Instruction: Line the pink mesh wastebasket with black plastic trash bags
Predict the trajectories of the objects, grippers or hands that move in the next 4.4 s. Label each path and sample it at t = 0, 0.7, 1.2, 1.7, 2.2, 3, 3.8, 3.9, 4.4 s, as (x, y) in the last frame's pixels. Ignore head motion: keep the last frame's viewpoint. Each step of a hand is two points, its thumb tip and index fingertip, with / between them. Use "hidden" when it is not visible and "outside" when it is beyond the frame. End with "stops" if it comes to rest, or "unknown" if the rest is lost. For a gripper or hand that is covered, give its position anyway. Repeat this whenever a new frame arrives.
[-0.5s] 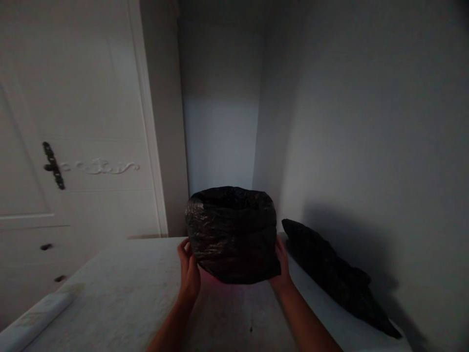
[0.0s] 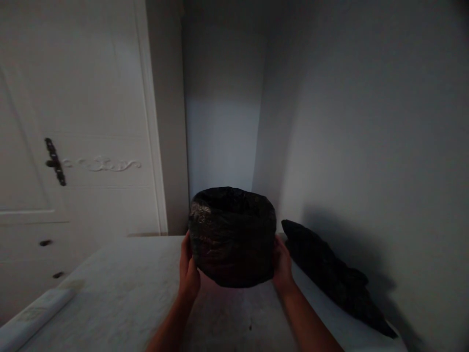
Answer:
black plastic trash bag: (233, 237) (228, 226) (228, 220) (227, 218) (229, 211) (223, 206) (220, 203) (221, 204) (202, 184)
left hand: (196, 249)/(190, 231) (217, 260)/(191, 236) (214, 253)/(196, 236) (225, 250)/(206, 229) (206, 227)/(213, 219) (208, 216)/(211, 225) (217, 216)/(219, 223) (217, 215)/(220, 223) (213, 215)/(217, 213)
right hand: (272, 241)/(270, 232) (273, 225)/(272, 209) (272, 210)/(264, 203) (269, 215)/(262, 205) (265, 213)/(262, 209) (263, 199)/(259, 197) (232, 177)/(222, 168) (230, 177)/(218, 170) (203, 140)/(183, 132)

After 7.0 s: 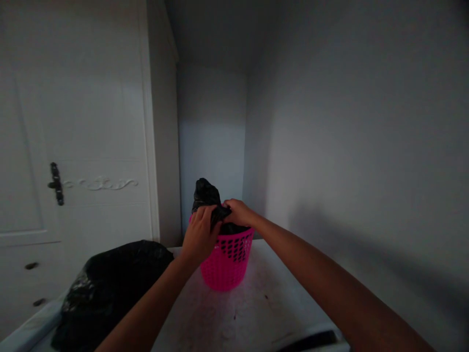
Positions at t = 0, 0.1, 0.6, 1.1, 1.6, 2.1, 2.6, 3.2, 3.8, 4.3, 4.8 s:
black plastic trash bag: (218, 215) (218, 216) (223, 218) (222, 216) (225, 218) (221, 218) (224, 221) (219, 225) (220, 232) (226, 238) (223, 233)
left hand: (216, 223)/(219, 212) (215, 219)/(218, 209) (211, 217)/(218, 214) (206, 209)/(212, 213) (210, 214)/(212, 212) (201, 204)/(205, 203) (200, 210)/(203, 200) (181, 223)/(173, 201) (179, 227)/(184, 225) (185, 227)/(188, 232) (201, 211)/(204, 205)
right hand: (221, 223)/(223, 214) (221, 228)/(222, 217) (235, 228)/(239, 226) (241, 207)/(245, 208) (246, 210)/(245, 209) (248, 213)/(244, 214) (248, 206)/(248, 211) (273, 212)/(268, 205) (264, 222)/(257, 208) (265, 224)/(265, 224) (244, 219)/(246, 204)

